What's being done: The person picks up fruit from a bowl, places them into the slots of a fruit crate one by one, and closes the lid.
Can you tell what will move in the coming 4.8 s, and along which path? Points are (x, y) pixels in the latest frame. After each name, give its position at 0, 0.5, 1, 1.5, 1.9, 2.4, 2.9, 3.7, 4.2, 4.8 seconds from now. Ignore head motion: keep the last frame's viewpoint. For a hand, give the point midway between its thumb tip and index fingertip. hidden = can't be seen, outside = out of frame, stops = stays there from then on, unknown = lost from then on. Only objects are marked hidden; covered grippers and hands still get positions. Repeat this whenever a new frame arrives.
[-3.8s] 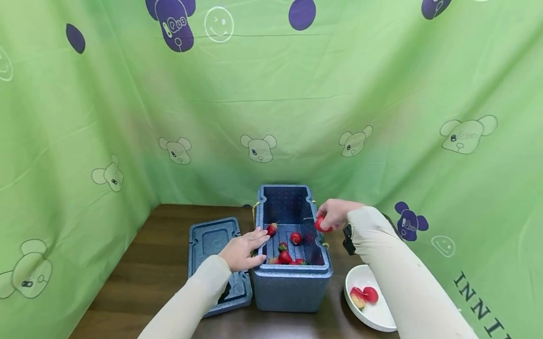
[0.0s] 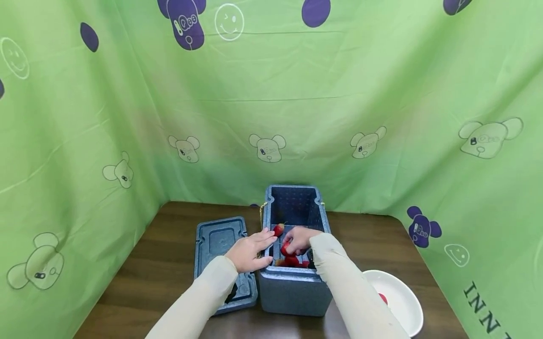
red and yellow strawberry: (366, 307) (366, 307) (366, 307) (366, 307) (366, 307) (366, 307) (366, 307) (363, 305) (365, 295) (362, 271)
right hand: (301, 251) (300, 246) (318, 226) (380, 234) (409, 249) (394, 288) (385, 303) (375, 306) (379, 294) (376, 269)

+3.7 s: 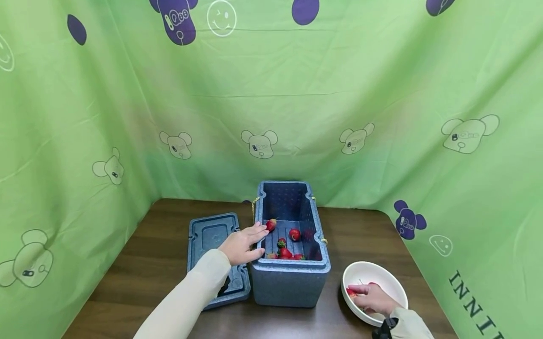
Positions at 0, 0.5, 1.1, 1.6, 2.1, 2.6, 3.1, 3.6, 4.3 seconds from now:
red and yellow strawberry: (352, 294) (353, 284) (351, 261) (346, 235) (321, 220) (300, 213) (282, 213) (275, 207) (274, 225)
right hand: (364, 295) (367, 284) (365, 260) (359, 233) (335, 217) (313, 211) (295, 209) (291, 204) (288, 220)

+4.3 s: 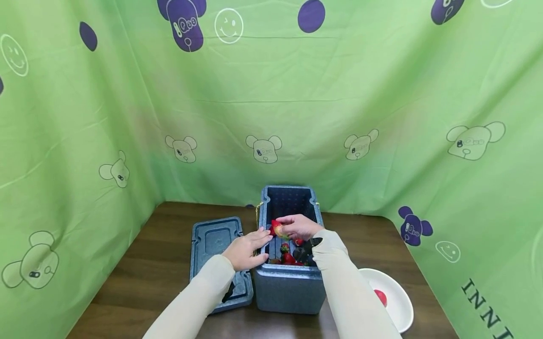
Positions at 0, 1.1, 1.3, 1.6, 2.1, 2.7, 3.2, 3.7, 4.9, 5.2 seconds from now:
red and yellow strawberry: (277, 229) (272, 244) stops
red cherry: (379, 298) (379, 298) (379, 298) (379, 298) (379, 298) (379, 298) (365, 293) (358, 294) (376, 253) (375, 241)
right hand: (292, 225) (332, 220) (359, 231) (389, 249) (400, 273) (396, 288) (379, 293) (365, 293) (385, 253) (384, 240)

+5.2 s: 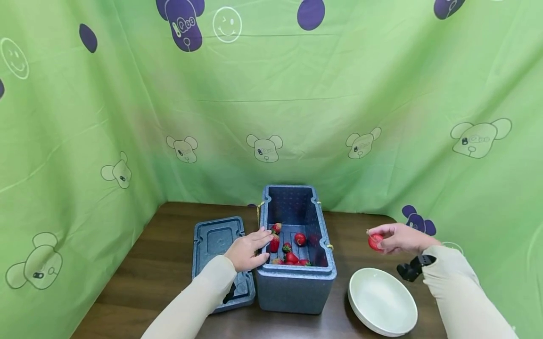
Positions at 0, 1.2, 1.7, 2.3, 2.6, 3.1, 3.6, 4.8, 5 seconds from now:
red cherry: (376, 242) (321, 224) (296, 229) hidden hidden hidden hidden hidden hidden
right hand: (387, 240) (331, 222) (305, 229) (299, 239) (288, 224) (258, 202) (234, 229) unknown

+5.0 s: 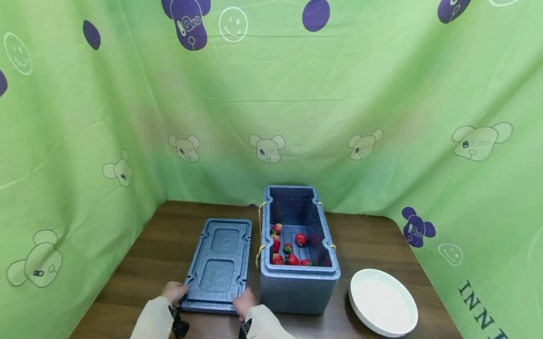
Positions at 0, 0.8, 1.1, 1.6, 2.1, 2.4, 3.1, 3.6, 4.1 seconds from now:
blue foam crate lid: (221, 263) (203, 251) (196, 230) (212, 212) (253, 203) (284, 198) (292, 220) (309, 200) (305, 189)

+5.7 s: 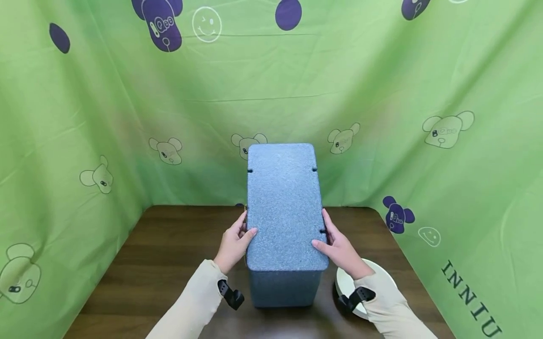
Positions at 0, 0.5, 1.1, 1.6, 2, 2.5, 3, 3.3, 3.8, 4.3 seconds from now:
blue foam crate lid: (285, 203) (282, 212) stops
left hand: (266, 220) (264, 221) (268, 222) (294, 232) (295, 236) (294, 237) (294, 238) (294, 239) (283, 235) (285, 228)
right hand: (332, 225) (329, 224) (329, 223) (311, 231) (306, 238) (308, 239) (310, 240) (310, 240) (309, 229) (304, 222)

